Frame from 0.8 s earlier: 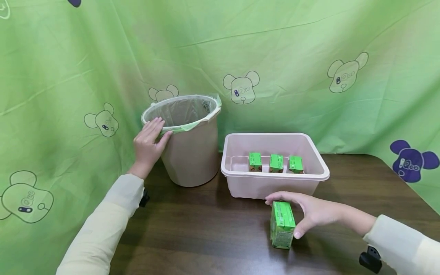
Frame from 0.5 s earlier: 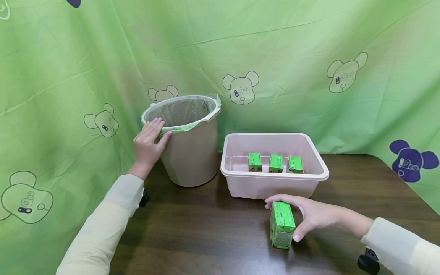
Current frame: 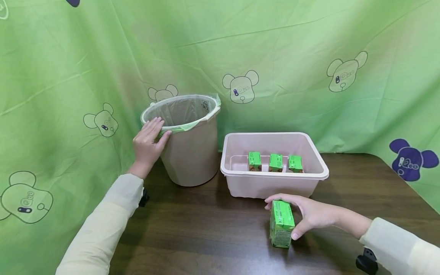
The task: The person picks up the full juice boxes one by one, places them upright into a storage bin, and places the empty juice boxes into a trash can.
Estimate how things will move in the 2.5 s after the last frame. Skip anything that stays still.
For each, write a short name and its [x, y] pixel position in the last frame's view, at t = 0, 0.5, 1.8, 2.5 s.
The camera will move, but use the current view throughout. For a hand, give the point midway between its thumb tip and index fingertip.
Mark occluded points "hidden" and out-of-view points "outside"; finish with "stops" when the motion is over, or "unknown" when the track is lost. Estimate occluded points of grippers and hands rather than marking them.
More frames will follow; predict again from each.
green juice box: [282, 224] [280, 221] [254, 175] [221, 123]
right hand: [292, 218] [290, 215] [265, 168] [233, 114]

